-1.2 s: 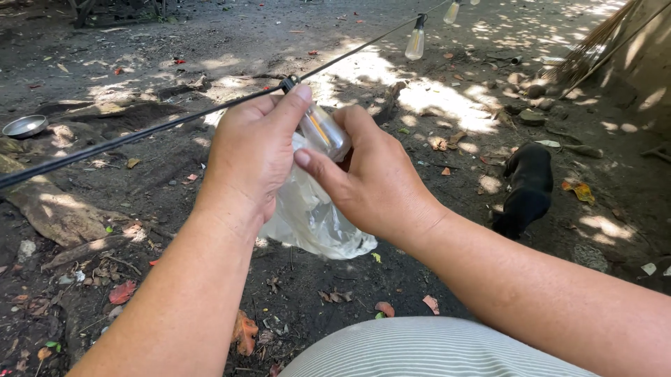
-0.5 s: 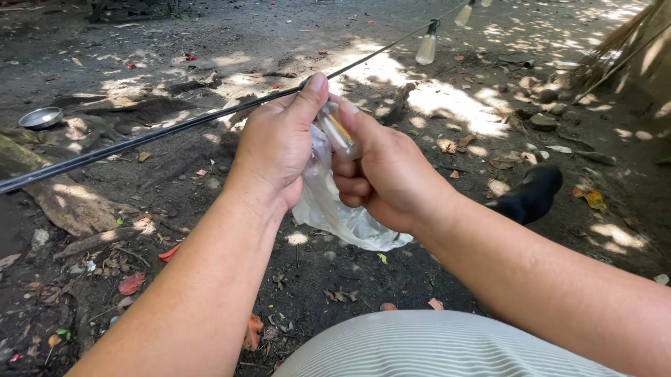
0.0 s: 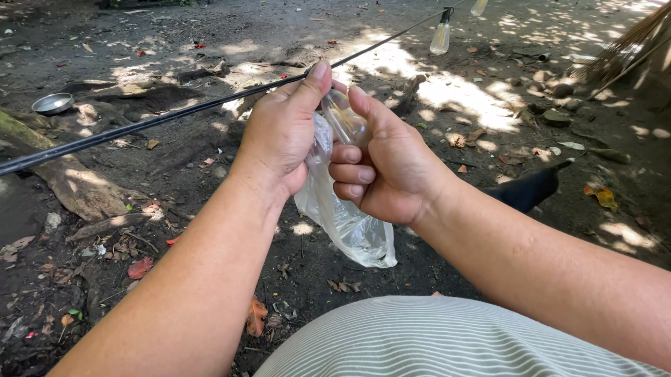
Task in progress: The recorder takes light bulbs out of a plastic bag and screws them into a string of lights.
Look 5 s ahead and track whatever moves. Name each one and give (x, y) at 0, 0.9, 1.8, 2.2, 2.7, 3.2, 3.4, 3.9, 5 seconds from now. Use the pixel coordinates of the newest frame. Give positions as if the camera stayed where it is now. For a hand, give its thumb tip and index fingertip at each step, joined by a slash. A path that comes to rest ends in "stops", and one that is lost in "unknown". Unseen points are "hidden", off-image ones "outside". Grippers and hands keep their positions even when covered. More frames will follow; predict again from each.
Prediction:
translucent plastic bag: (344, 215) (405, 229) (617, 198) (589, 146) (586, 74) (575, 22) (558, 23) (556, 20) outside
clear filament light bulb: (344, 117) (268, 95) hidden hidden hidden hidden hidden hidden hidden
black string light cable: (283, 83) (497, 2) stops
left hand: (319, 64)/(342, 91) (367, 143)/(383, 159) (595, 196)/(580, 178) (594, 113)/(588, 119) (580, 53)/(579, 61) outside/(573, 2) outside/(555, 3) outside outside
right hand: (358, 88)/(333, 128) (458, 202)/(453, 215) (585, 191)/(579, 197) (591, 173)/(595, 183) (598, 60)/(587, 70) (592, 8)/(583, 17) outside/(579, 5) outside outside

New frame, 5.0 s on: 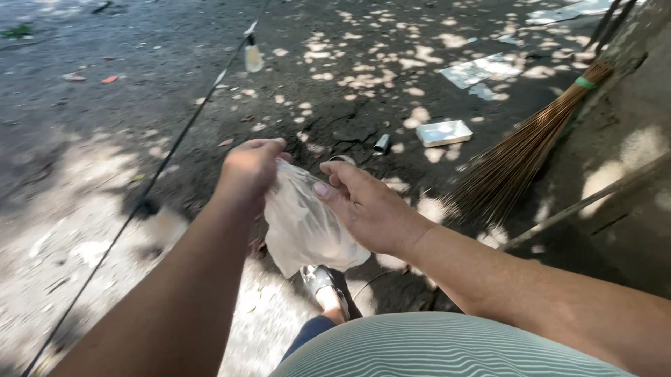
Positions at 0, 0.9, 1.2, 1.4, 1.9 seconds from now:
translucent plastic bag: (304, 228) (306, 68) (303, 43) (307, 24) (302, 4)
clear filament light bulb: hidden outside outside (278, 0) outside
black string light cable: (178, 141) (178, 141) (178, 141) (178, 141) outside
left hand: (281, 142)/(285, 148) (290, 29)/(289, 35) (290, 4)/(279, 18) outside/(269, 3) outside
right hand: (318, 186)/(325, 170) outside/(295, 16) outside (278, 2)/outside outside

